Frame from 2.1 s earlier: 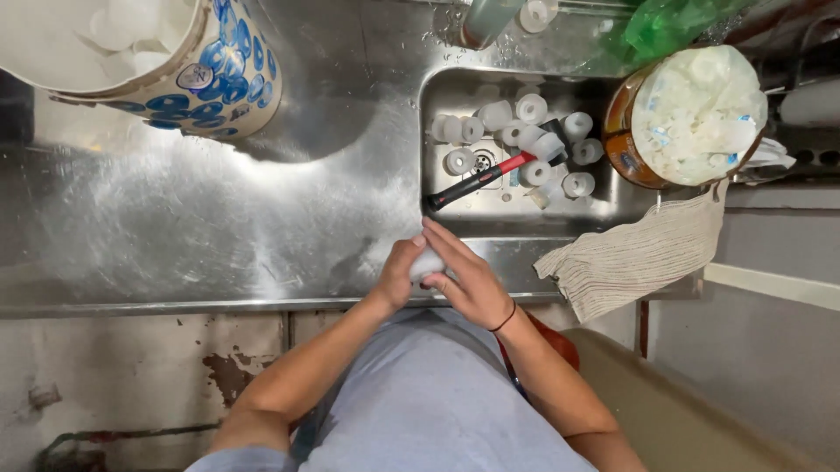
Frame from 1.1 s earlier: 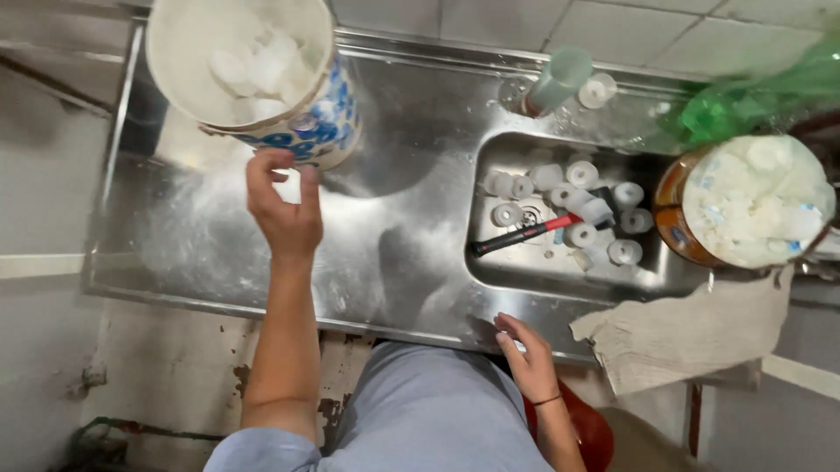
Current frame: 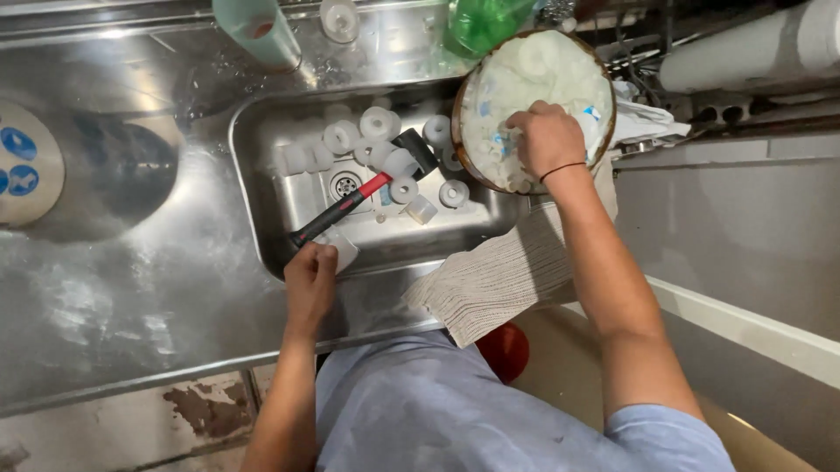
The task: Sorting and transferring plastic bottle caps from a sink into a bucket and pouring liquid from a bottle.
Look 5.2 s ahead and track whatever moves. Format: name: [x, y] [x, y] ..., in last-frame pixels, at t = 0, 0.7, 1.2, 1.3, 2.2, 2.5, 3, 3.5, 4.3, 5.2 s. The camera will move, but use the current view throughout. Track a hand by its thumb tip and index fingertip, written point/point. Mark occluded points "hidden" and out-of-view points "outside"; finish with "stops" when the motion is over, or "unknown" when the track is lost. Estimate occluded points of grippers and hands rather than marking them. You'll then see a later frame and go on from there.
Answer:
white plastic cap: [336, 249] [305, 264] [254, 289] [245, 297] [41, 340] outside hidden hidden hidden hidden
white plastic cap: [291, 159] [291, 159] [291, 159] [291, 159] [291, 159] [291, 159] [291, 159] [292, 166] [316, 259] [259, 303]
small translucent plastic plug: hidden hidden hidden hidden hidden hidden hidden hidden [453, 206] [266, 324]
left hand: [327, 244]/[330, 261] [273, 250]/[319, 251] [257, 256]/[281, 275] [252, 263]/[270, 284] [63, 345]/[26, 334] outside [285, 228]/[272, 210] [297, 181]/[290, 179] [308, 247]/[313, 270] [258, 270]/[284, 279]
right hand: [525, 138]/[515, 127] [458, 193]/[455, 186] [245, 318]/[264, 314] [229, 324]/[257, 305] [202, 353]/[196, 320] [272, 353]/[270, 333] outside unknown

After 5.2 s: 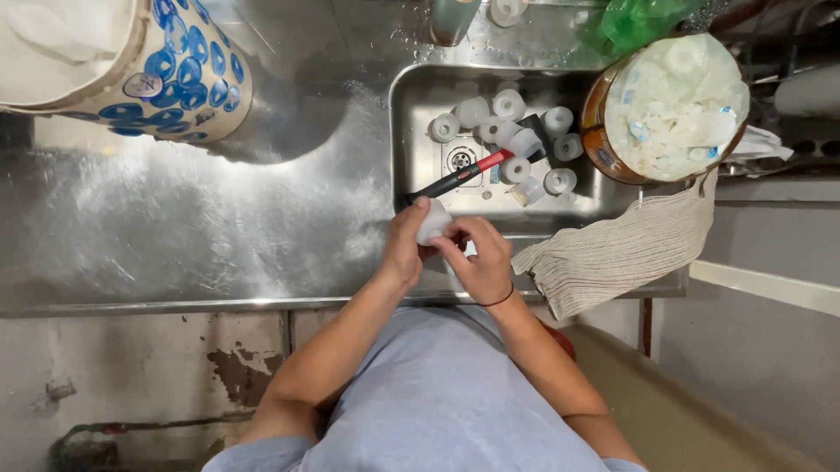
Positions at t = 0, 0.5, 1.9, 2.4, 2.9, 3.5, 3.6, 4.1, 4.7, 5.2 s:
white plastic cap: [432, 222] [374, 245] hidden hidden hidden hidden hidden hidden hidden hidden
white plastic cap: [445, 127] [445, 127] [445, 127] [459, 177] [493, 219] [490, 215] [478, 219] [413, 245] [231, 152] outside
small translucent plastic plug: hidden hidden hidden hidden hidden [507, 222] [490, 226] hidden hidden hidden
left hand: [424, 198]/[437, 213] [377, 222]/[395, 245] [442, 156]/[442, 135] [459, 179]/[461, 178] [483, 203]/[501, 219] [484, 193]/[496, 212] [474, 194]/[486, 215] [408, 217]/[423, 241] [229, 180]/[172, 168] [177, 147]/[164, 148]
right hand: [434, 234]/[446, 228] [368, 248]/[368, 225] [550, 276]/[535, 285] [639, 150]/[640, 142] [635, 139]/[643, 128] [511, 229]/[515, 223] [495, 230]/[499, 224] [394, 254]/[398, 215] [366, 258]/[366, 225] [427, 281]/[426, 265]

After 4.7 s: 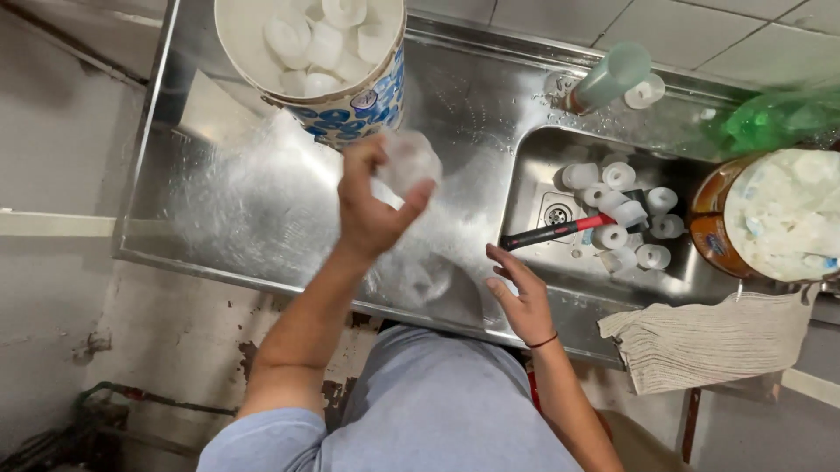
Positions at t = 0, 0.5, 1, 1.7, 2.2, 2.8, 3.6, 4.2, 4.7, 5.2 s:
white plastic cap: [408, 161] outside hidden hidden hidden hidden hidden hidden hidden hidden
white plastic cap: [580, 176] [580, 176] [580, 176] [593, 266] [616, 268] [556, 275] [473, 264] [325, 11] hidden hidden
white plastic cap: [595, 195] [595, 195] [595, 195] [595, 195] [595, 195] [595, 195] [595, 195] [595, 195] [595, 195] [561, 161]
left hand: [428, 184]/[384, 164] [372, 148]/[360, 146] [571, 187]/[590, 172] [614, 274]/[588, 270] [620, 251]/[626, 277] [560, 259]/[551, 281] [475, 243]/[476, 272] [357, 24]/[281, 14] [559, 231]/[557, 215] [558, 175]/[556, 173]
right hand: [486, 281]/[491, 251] [520, 318]/[519, 303] [634, 335]/[634, 317] [772, 219]/[767, 210] [759, 246]/[751, 237] [562, 289]/[579, 249] [465, 265]/[473, 243] [544, 297]/[540, 283] [609, 324]/[606, 310] [726, 336]/[727, 321]

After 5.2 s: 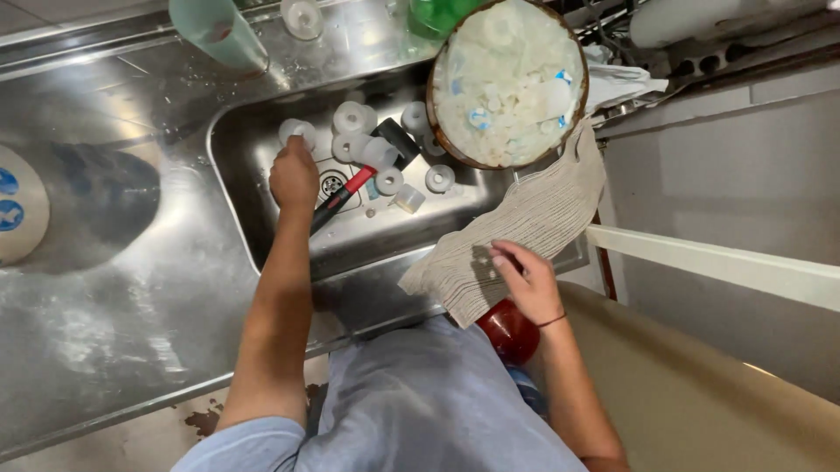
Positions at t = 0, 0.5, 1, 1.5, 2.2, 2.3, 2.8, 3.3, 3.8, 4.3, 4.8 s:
white plastic cap: [297, 134] [360, 253] [370, 233] [333, 276] [78, 312] outside outside hidden hidden hidden hidden
white plastic cap: [348, 146] [348, 146] [348, 146] [348, 146] [348, 146] [348, 146] [348, 146] [348, 146] [333, 155] [377, 258] [325, 241]
left hand: [301, 152]/[301, 148] [363, 252]/[363, 261] [348, 213]/[378, 225] [324, 256]/[339, 276] [59, 357]/outside outside outside [348, 198]/[347, 177] [337, 148]/[318, 157] [380, 267]/[372, 265] [318, 244]/[330, 233]
right hand: [497, 256]/[495, 239] [497, 102]/[511, 96] [397, 249]/[404, 239] [312, 304]/[299, 263] [219, 338]/[204, 300] [249, 331]/[242, 302] [310, 333]/[304, 314] [425, 308]/[421, 291] [505, 236]/[498, 220] [529, 117]/[512, 115] [480, 148]/[474, 143]

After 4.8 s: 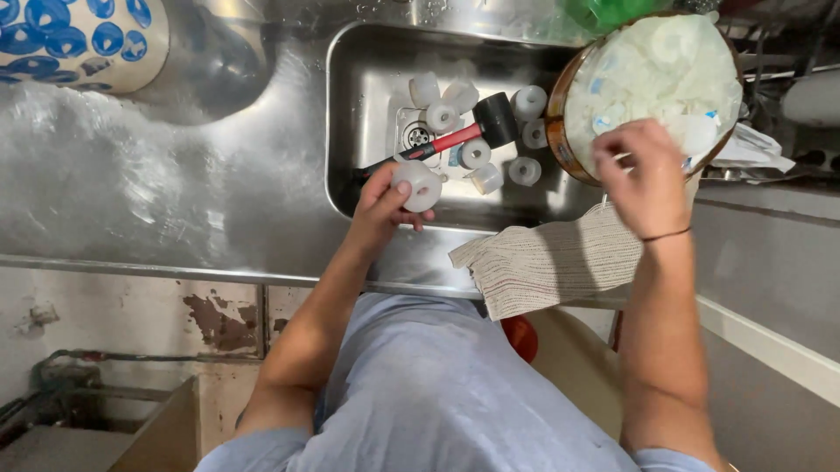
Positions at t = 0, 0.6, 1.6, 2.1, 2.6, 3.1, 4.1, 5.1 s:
white plastic cap: [416, 186] [361, 208] [260, 236] [242, 241] [244, 228] [251, 278] hidden hidden
white plastic cap: [474, 153] [474, 153] [474, 153] [474, 153] [474, 153] [474, 153] [474, 153] [407, 219]
left hand: [409, 186]/[418, 180] [358, 190]/[367, 208] [266, 210]/[266, 235] [254, 207]/[257, 232] [234, 206]/[257, 223] [255, 263]/[264, 285] [342, 154]/[344, 149] [407, 241]/[408, 200]
right hand: [597, 154]/[594, 147] [369, 226]/[379, 214] [238, 239]/[260, 204] [225, 276]/[255, 209] [275, 270]/[290, 231] [248, 231]/[258, 176] [420, 274]/[417, 262] [627, 143]/[631, 128]

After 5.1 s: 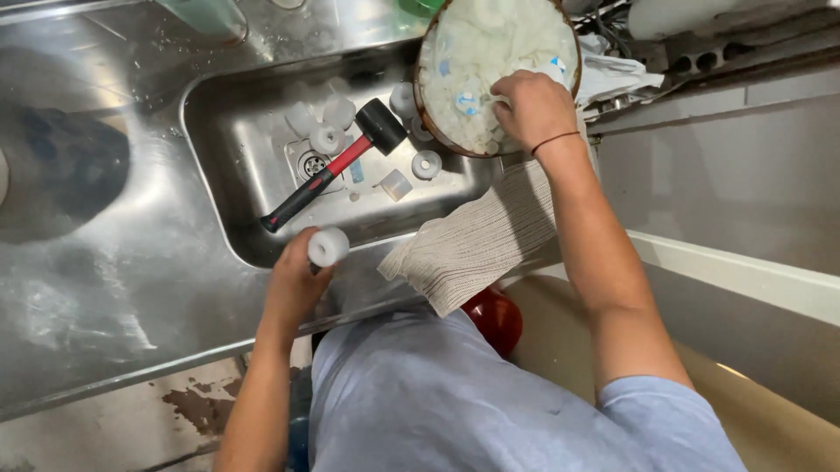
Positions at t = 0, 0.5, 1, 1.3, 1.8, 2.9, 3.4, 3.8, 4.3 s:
white plastic cap: [327, 246] [327, 261] [307, 271] [252, 298] [161, 340] [156, 344] hidden hidden hidden
small translucent plastic plug: hidden [481, 109] [316, 277] [252, 315] [148, 366] hidden hidden hidden hidden
left hand: [331, 269]/[318, 229] [330, 277]/[307, 241] [309, 295]/[289, 255] [230, 281]/[245, 273] [137, 315]/[161, 303] [122, 344]/[119, 298] outside [313, 266]/[311, 229] [414, 190]/[417, 174]
right hand: [500, 109]/[499, 94] [486, 114]/[476, 101] [320, 284]/[322, 277] [257, 320]/[257, 316] [145, 370]/[155, 309] [169, 354]/[149, 325] [273, 347]/[273, 323] [343, 318]/[339, 295] [452, 271]/[447, 252]

